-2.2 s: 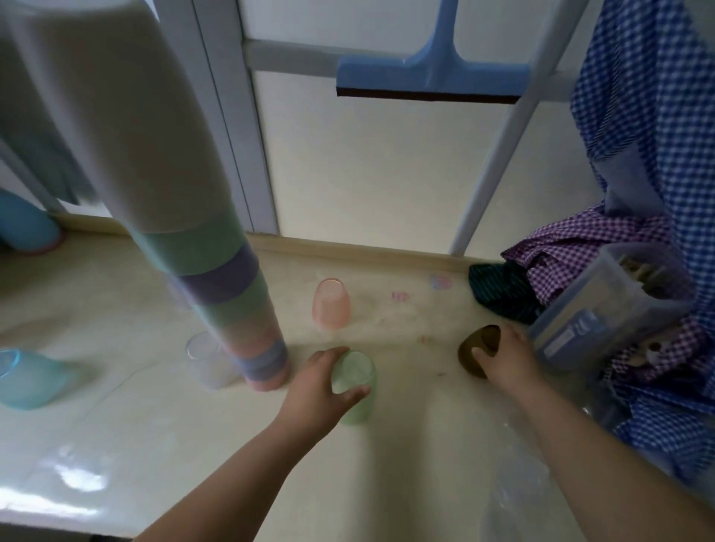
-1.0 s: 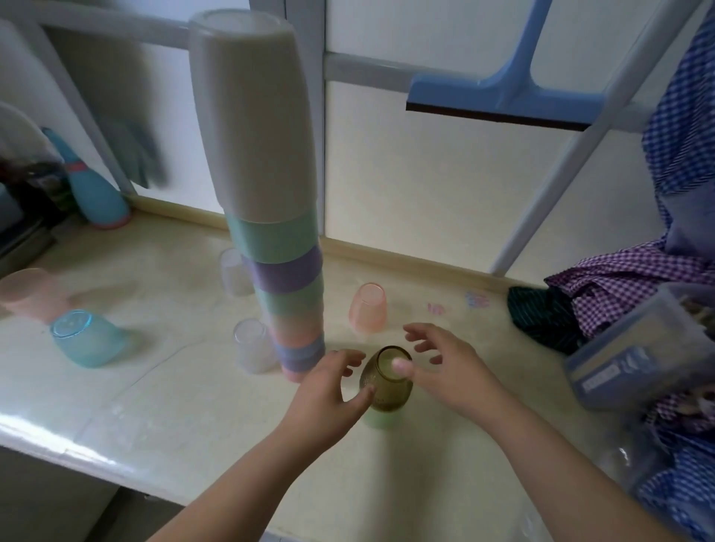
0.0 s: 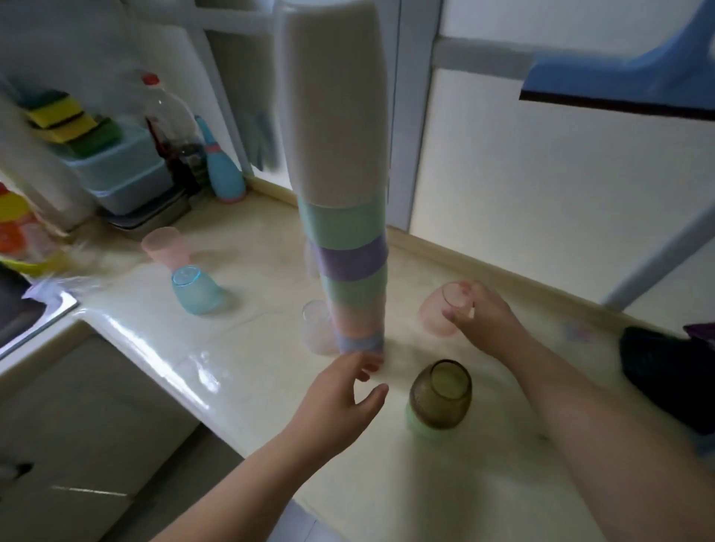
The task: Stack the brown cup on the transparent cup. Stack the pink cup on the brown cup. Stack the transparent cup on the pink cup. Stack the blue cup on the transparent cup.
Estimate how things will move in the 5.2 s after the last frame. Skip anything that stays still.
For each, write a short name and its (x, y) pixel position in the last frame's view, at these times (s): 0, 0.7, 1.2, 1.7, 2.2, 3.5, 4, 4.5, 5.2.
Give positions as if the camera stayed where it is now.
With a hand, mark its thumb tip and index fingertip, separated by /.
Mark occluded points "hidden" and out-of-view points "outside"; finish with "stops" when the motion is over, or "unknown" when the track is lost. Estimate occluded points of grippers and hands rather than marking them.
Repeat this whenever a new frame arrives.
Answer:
pink translucent cup: (446, 308) (434, 382) (413, 385) stops
clear plastic cup: (320, 327) (320, 327) (320, 327) (306, 324) (229, 289) (425, 408) (461, 359) (446, 378) (446, 378)
blue translucent cup: (197, 289) (197, 289) (197, 289) (197, 289) (196, 289) (351, 397) (383, 356) (481, 316) (498, 346)
left hand: (385, 381)/(384, 357) (337, 409)/(343, 386) (223, 374)/(231, 357) (208, 317)/(208, 303) (168, 275)/(167, 249) (303, 446)/(334, 371) (357, 394)/(362, 333) (490, 338)/(480, 252) (317, 283)/(284, 259)
right hand: (443, 309)/(457, 283) (423, 390)/(452, 331) (248, 391)/(265, 341) (300, 319)/(309, 292) (207, 283)/(229, 253) (374, 421)/(434, 357) (428, 359)/(470, 316) (470, 382)/(508, 333) (305, 281)/(388, 188)

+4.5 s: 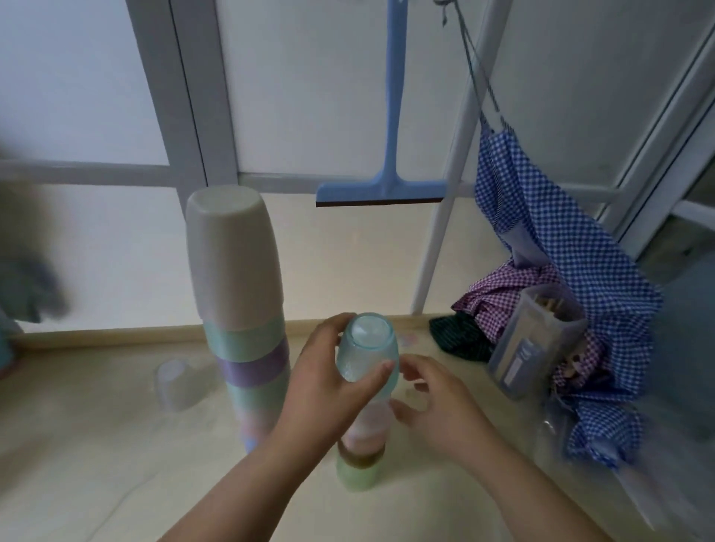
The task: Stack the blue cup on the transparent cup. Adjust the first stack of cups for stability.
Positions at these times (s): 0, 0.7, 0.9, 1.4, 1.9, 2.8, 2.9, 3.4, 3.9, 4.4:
blue translucent cup: (368, 355) (374, 375) stops
clear plastic cup: (175, 384) (175, 384) (175, 384) (175, 384) (175, 384) (175, 384) (175, 384) (175, 384) (152, 392) (49, 433)
tall stack of pastel cups: (245, 333) (245, 333) (248, 338) (247, 324) (246, 316) (245, 310) stops
left hand: (394, 362)/(362, 314) (262, 391)/(219, 387) (279, 382)/(224, 330) (279, 363)/(242, 329) (276, 357)/(253, 322) (190, 448)/(167, 417) (152, 471)/(135, 443) (22, 451)/(23, 426) outside outside
right hand: (385, 403)/(389, 357) (262, 391)/(300, 297) (210, 380)/(275, 275) (221, 347)/(249, 287) (216, 334)/(246, 285) (160, 479)/(153, 438) (145, 491)/(138, 448) (133, 407)/(151, 360) (140, 396)/(149, 364) (31, 450)/(33, 396)

